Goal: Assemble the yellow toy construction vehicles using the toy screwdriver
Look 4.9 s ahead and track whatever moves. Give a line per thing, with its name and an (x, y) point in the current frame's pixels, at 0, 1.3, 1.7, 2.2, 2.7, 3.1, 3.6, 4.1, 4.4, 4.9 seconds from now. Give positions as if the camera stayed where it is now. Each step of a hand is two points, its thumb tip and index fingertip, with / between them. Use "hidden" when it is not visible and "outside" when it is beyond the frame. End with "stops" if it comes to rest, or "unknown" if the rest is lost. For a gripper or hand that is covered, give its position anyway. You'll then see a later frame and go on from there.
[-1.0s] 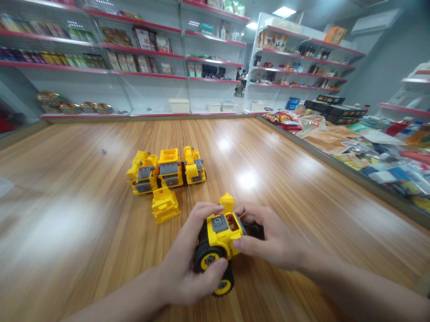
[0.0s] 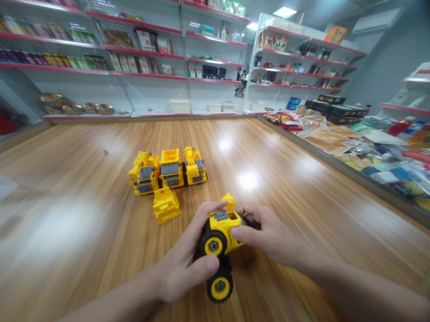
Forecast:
yellow toy truck with black chassis: (220, 243) (225, 234) (201, 204) (211, 205) (215, 212) (217, 219) (218, 222) (219, 223) stops
black toy screwdriver: hidden (259, 207) (259, 232) (238, 246) (252, 237) (264, 223) (257, 229) (258, 230) (256, 205) (261, 211)
small gray toy screw: hidden hidden hidden hidden hidden (235, 223) (231, 225) (229, 223) (223, 219) (222, 219)
left hand: (220, 262)/(227, 208) (213, 225)/(219, 211) (193, 199)/(204, 189) (202, 204)/(207, 198) (212, 211)/(211, 205) (216, 217)/(216, 208) (222, 220)/(220, 213) (222, 221)/(221, 213) (214, 216)/(217, 211) (210, 215)/(217, 206)
right hand: (232, 232)/(238, 230) (244, 205)/(253, 218) (261, 241)/(258, 232) (239, 257)/(237, 260) (232, 253)/(234, 250) (240, 227)/(237, 225) (238, 227)/(232, 222) (238, 230)/(231, 219) (261, 213)/(246, 211) (259, 222)/(254, 198)

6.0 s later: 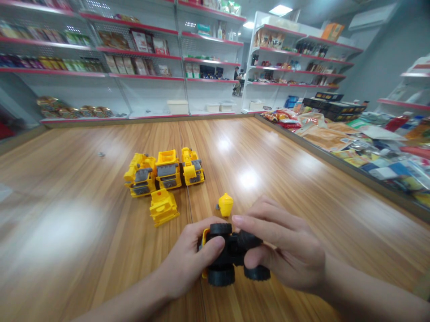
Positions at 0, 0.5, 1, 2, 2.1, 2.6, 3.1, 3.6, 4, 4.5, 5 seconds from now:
yellow toy truck with black chassis: (232, 255) (231, 253) (232, 258) (225, 248) (224, 245) (221, 232) (225, 245) (229, 253) (228, 252) stops
black toy screwdriver: (247, 241) (245, 246) (242, 246) (243, 251) (243, 247) (243, 230) (246, 231) (242, 239) (240, 244) (241, 242) (244, 237)
left hand: (228, 236)/(233, 241) (228, 234)/(234, 239) (228, 237)/(231, 241) (225, 231)/(229, 234) (222, 229)/(227, 230) (218, 230)/(225, 227) (227, 245)/(234, 234) (229, 249)/(235, 243) (228, 247)/(232, 245) stops
right hand: (248, 264)/(234, 221) (252, 264)/(230, 227) (253, 253)/(229, 236) (243, 262)/(233, 248) (240, 261)/(233, 240) (255, 243)/(237, 230) (253, 246)/(240, 238) (256, 243)/(236, 231) (257, 245)/(235, 236) (254, 249)/(240, 237) (251, 246)/(240, 230)

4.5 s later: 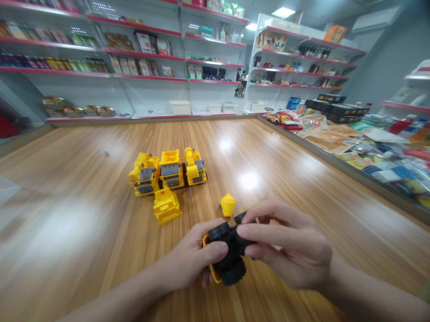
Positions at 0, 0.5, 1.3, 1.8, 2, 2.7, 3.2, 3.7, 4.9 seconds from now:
yellow toy truck with black chassis: (229, 250) (229, 249) (229, 249) (229, 250) (229, 248) (228, 250) (228, 251) (229, 249) (233, 236)
black toy screwdriver: (244, 241) (247, 236) (245, 238) (244, 237) (245, 234) (249, 239) (250, 244) (250, 240) (261, 221)
left hand: (230, 244)/(233, 245) (229, 244)/(233, 243) (229, 243)/(232, 244) (228, 244)/(233, 243) (228, 243)/(233, 244) (228, 244)/(232, 245) (228, 244)/(230, 248) (227, 243)/(229, 247) (209, 257)/(237, 221)
right hand: (257, 248)/(243, 236) (254, 245)/(244, 229) (256, 243)/(239, 232) (256, 244)/(239, 231) (254, 244)/(242, 232) (248, 252)/(238, 234) (249, 253)/(236, 243) (245, 255)/(239, 239) (253, 207)/(248, 213)

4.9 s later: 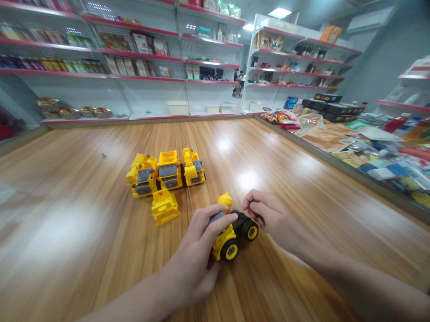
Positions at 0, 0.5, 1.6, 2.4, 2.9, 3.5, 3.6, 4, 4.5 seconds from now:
yellow toy truck with black chassis: (232, 235) (229, 245) (226, 248) (226, 248) (226, 248) (226, 248) (222, 254) (211, 251) (219, 250)
black toy screwdriver: (259, 220) (251, 219) (255, 211) (264, 210) (264, 219) (274, 202) (273, 204) (270, 204) (255, 228)
yellow toy truck bed bracket: (165, 207) (165, 207) (165, 207) (226, 199) (231, 236) (246, 206) (245, 208) (240, 196) (238, 231)
left hand: (208, 257)/(235, 221) (209, 280)/(231, 250) (204, 225)/(213, 210) (189, 221)/(205, 223) (186, 246)/(218, 249) (207, 249)/(221, 200) (208, 252)/(221, 208) (199, 252)/(209, 233) (205, 249)/(235, 226)
right hand: (251, 207)/(247, 212) (241, 224)/(240, 226) (243, 209)/(233, 205) (247, 204)/(237, 196) (244, 248)/(233, 213) (261, 209)/(248, 202) (258, 211)/(248, 204) (242, 211)/(258, 207) (236, 223)/(247, 239)

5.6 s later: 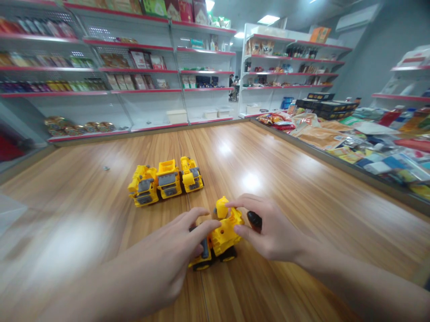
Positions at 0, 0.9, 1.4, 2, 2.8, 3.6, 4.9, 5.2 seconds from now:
yellow toy truck with black chassis: (212, 249) (214, 244) (221, 251) (195, 212) (210, 218) (211, 228) stops
black toy screwdriver: (254, 219) (258, 208) hidden hidden (258, 206) (250, 221) (242, 215) (238, 217)
yellow toy truck bed bracket: (226, 233) (224, 240) (234, 220) (201, 180) (228, 196) (223, 203) hidden hidden
yellow toy mixer drum: (222, 207) (222, 207) (228, 202) (237, 195) stops
small gray toy screw: (215, 212) (215, 212) (215, 212) hidden hidden (226, 219) hidden hidden
left hand: (186, 252)/(224, 228) (202, 263)/(217, 249) (202, 272)/(219, 235) (181, 217)/(201, 212) (196, 209)/(211, 215) (199, 209)/(218, 230) (199, 207)/(217, 227) (199, 207)/(218, 222)
right hand: (239, 228)/(228, 210) (238, 208)/(231, 198) unknown

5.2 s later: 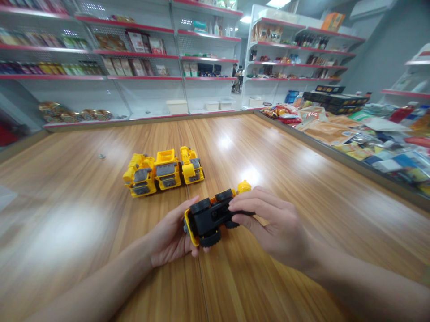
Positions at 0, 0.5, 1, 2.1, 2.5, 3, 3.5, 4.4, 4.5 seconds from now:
yellow toy truck with black chassis: (210, 219) (214, 217) (213, 209) (212, 209) (211, 206) (212, 207) (210, 204) stops
black toy screwdriver: (242, 213) (245, 204) (242, 196) (244, 196) (242, 191) (244, 193) (241, 192) stops
yellow toy truck bed bracket: hidden (227, 188) (210, 184) (209, 184) (210, 184) (211, 184) (208, 183) stops
left hand: (199, 200)/(219, 216) (200, 203)/(219, 214) (205, 214)/(208, 200) (205, 211)/(209, 200) (211, 219)/(205, 197) (211, 219)/(207, 197) (210, 215)/(205, 196) stops
right hand: (239, 215)/(232, 211) (247, 209)/(232, 196) (249, 203)/(238, 187) (242, 201)/(243, 202) (243, 196)/(240, 198) (244, 196)/(240, 191) (243, 199)/(237, 190) (243, 197)/(238, 191) (242, 197)/(238, 194)

